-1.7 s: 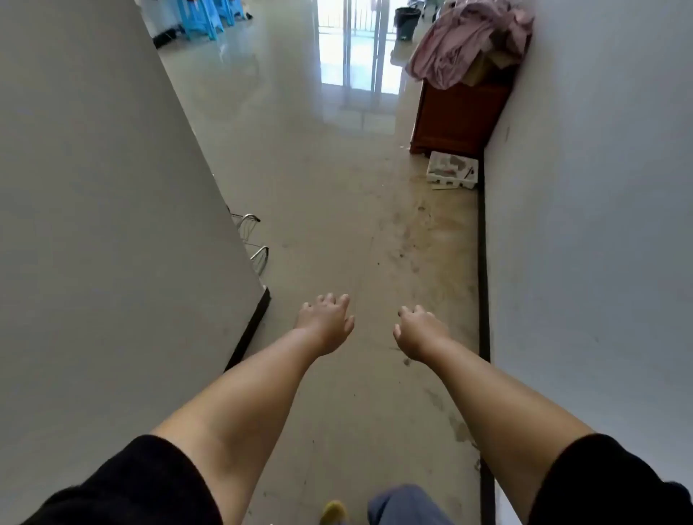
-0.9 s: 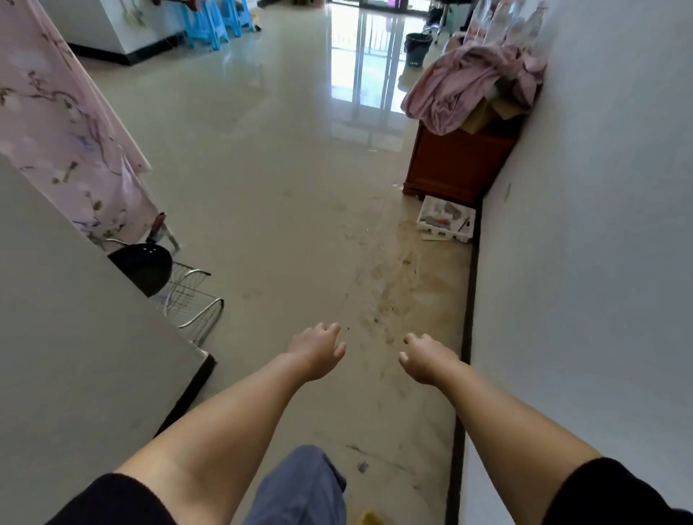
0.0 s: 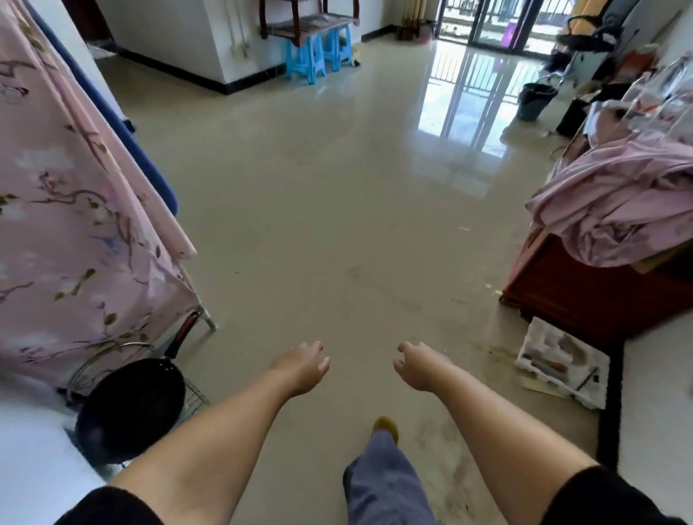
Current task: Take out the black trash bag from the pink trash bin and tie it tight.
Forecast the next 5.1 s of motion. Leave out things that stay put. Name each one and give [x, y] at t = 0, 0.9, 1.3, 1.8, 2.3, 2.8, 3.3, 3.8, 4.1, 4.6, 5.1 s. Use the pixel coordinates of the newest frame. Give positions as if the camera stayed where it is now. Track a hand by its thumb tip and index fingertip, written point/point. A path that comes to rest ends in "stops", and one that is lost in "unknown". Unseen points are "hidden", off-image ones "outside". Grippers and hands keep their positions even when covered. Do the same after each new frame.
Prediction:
left hand: [328, 356]/[317, 349] [263, 172]/[257, 180] [226, 142]/[221, 151] [185, 115]/[182, 124] [138, 81]/[136, 90] [115, 60]/[114, 68] [81, 61]/[81, 69] [88, 106]/[90, 113] [84, 125]/[90, 133] [87, 126]/[91, 129] [83, 132]/[84, 136]
right hand: [395, 357]/[401, 346] [298, 164]/[300, 166] [255, 134]/[255, 136] [211, 106]/[212, 111] [164, 74]/[166, 79] [138, 55]/[140, 60] [106, 55]/[110, 61] [103, 101]/[106, 105] [105, 121]/[109, 127] [106, 118]/[106, 122] [109, 121]/[112, 124]

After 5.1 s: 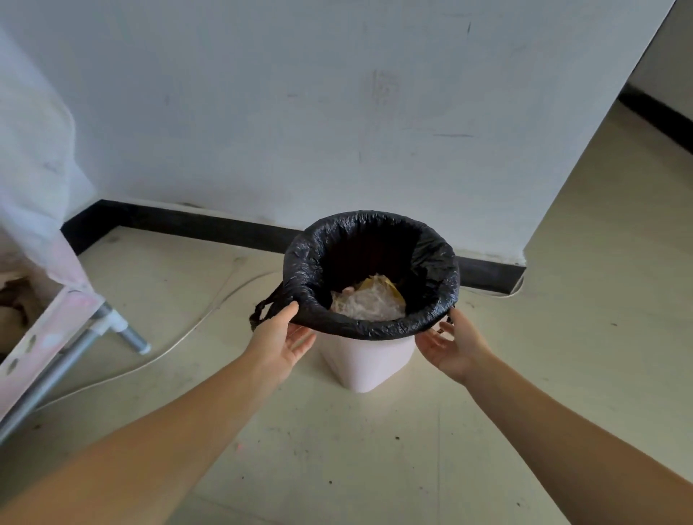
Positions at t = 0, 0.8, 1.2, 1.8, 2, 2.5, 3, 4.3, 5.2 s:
black trash bag: [369, 276] [370, 276] [374, 270] [371, 262] [374, 264] [392, 271] [387, 272] [374, 288] [359, 293]
left hand: [300, 306]/[304, 308] [304, 306]/[309, 309] [292, 270]/[292, 263] [366, 271]/[382, 282] [344, 245]/[355, 260] [370, 271]/[374, 276] [348, 276]/[363, 276] [360, 284]/[359, 293] [334, 280]/[336, 281]
right hand: [434, 304]/[429, 319] [430, 314]/[430, 319] [486, 274]/[483, 257] [359, 296]/[360, 280] [387, 278]/[375, 276] [411, 277]/[390, 271] [421, 260]/[411, 221] [350, 237]/[354, 252] [367, 275]/[362, 280]

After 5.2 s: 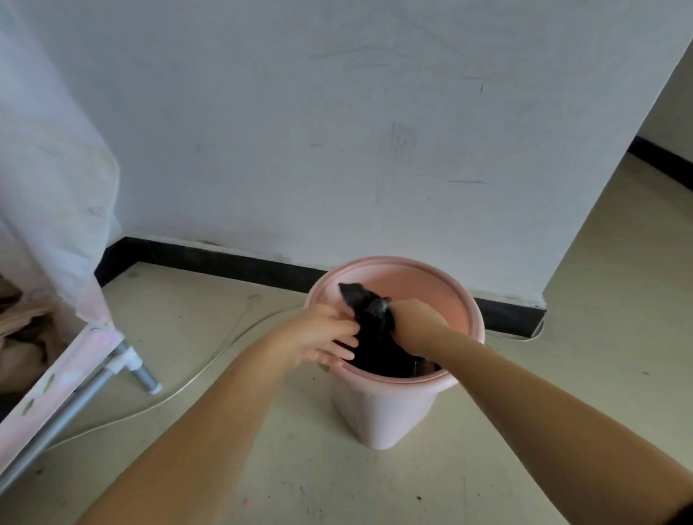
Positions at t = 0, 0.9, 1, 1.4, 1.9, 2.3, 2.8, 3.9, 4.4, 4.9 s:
black trash bag: [379, 336] [480, 233] [488, 263] [443, 419] [437, 437] [427, 426] [443, 434] [434, 435] [442, 454] [435, 452]
pink trash bin: [390, 350] [327, 321] [315, 315] [319, 311] stops
left hand: [357, 323]/[358, 324] [307, 323]/[296, 324] [302, 321]/[289, 323] [310, 312]/[299, 318] [447, 378]/[427, 345] [371, 326]/[372, 343] [357, 288]/[381, 281] [388, 306]/[377, 320] [412, 377]/[428, 375] [412, 342]/[425, 355]
right hand: [389, 318]/[383, 323] [524, 157]/[521, 151] [513, 196]/[508, 191] [456, 362]/[456, 373] [423, 358]/[422, 366] [442, 337]/[437, 341] [506, 265]/[501, 278] [426, 329]/[411, 350] [425, 353]/[440, 384] [419, 351]/[411, 338]

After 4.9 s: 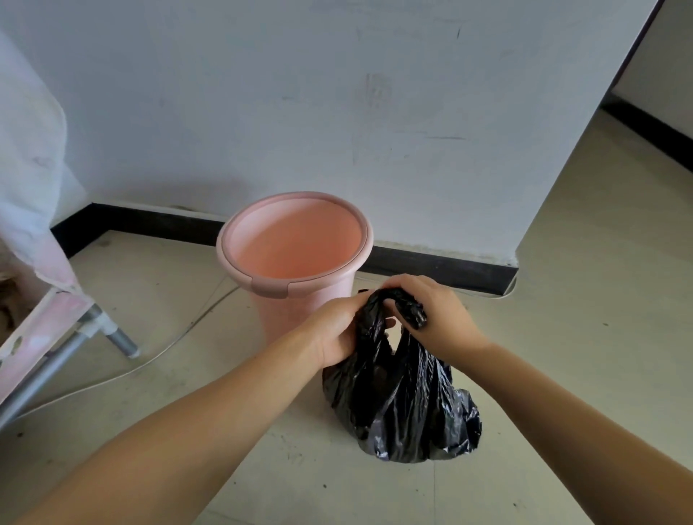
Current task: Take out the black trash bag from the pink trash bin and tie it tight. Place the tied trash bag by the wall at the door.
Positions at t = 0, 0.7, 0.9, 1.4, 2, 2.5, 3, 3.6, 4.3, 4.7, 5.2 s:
black trash bag: [401, 392] [399, 402] [401, 400] [397, 395] [371, 398] [367, 400] [370, 412] [375, 400] outside hidden hidden
left hand: [382, 294]/[394, 305] [285, 356]/[275, 363] [279, 355]/[270, 365] [320, 324]/[331, 328] [395, 326]/[412, 330] [382, 314]/[378, 321] [393, 343]/[381, 348] [387, 370]/[379, 378] outside unknown
right hand: [387, 301]/[380, 290] [490, 363]/[480, 370] [505, 373]/[491, 377] [446, 322]/[439, 317] [389, 292]/[377, 311] [376, 323]/[380, 326] [401, 349]/[408, 356] [409, 376]/[419, 382] outside unknown

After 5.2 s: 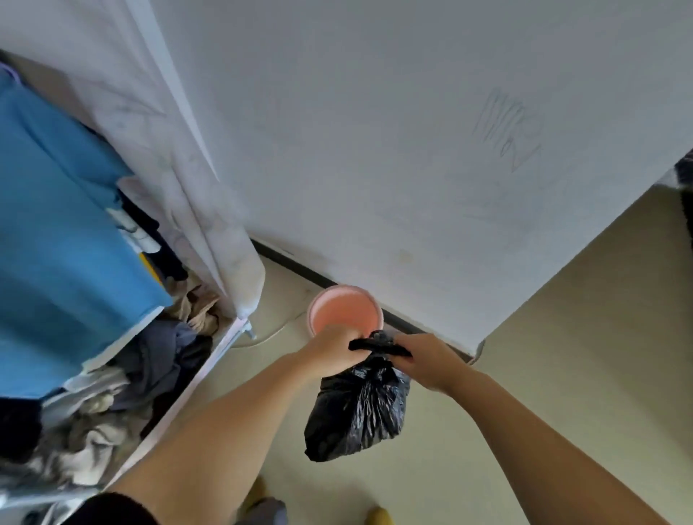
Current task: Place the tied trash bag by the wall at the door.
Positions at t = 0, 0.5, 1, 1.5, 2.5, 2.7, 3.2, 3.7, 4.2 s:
black trash bag: [357, 403] [299, 476] outside hidden hidden hidden hidden hidden hidden
left hand: [371, 346]/[361, 356] [244, 476]/[238, 497] outside unknown
right hand: [392, 353]/[389, 354] [269, 451]/[275, 445] outside unknown

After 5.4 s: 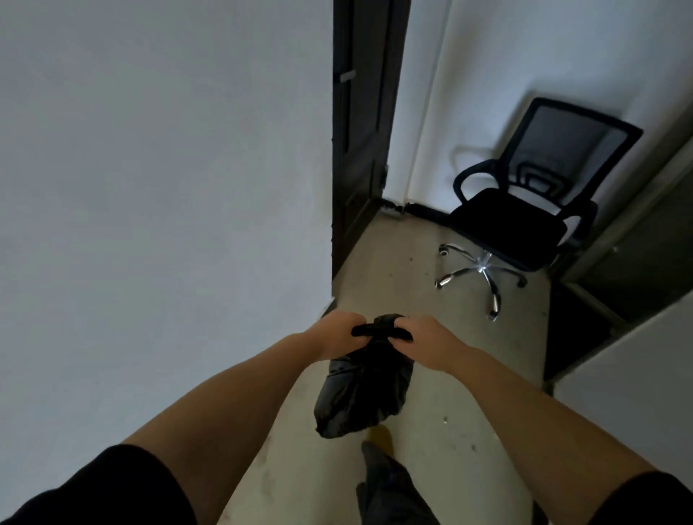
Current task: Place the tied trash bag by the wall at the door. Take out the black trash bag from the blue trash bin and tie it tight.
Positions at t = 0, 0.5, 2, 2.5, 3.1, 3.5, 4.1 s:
black trash bag: [365, 381] [359, 320] [356, 333] [356, 333] [356, 333] [356, 333] hidden
left hand: [367, 335]/[357, 342] [357, 262]/[352, 268] [317, 249]/[321, 250] [310, 240]/[310, 241] [266, 299]/[264, 300] [290, 413]/[282, 415] outside
right hand: [393, 336]/[398, 342] [370, 258]/[381, 261] [356, 265]/[355, 263] [347, 235]/[346, 234] [304, 272]/[296, 274] [289, 354]/[277, 361] outside

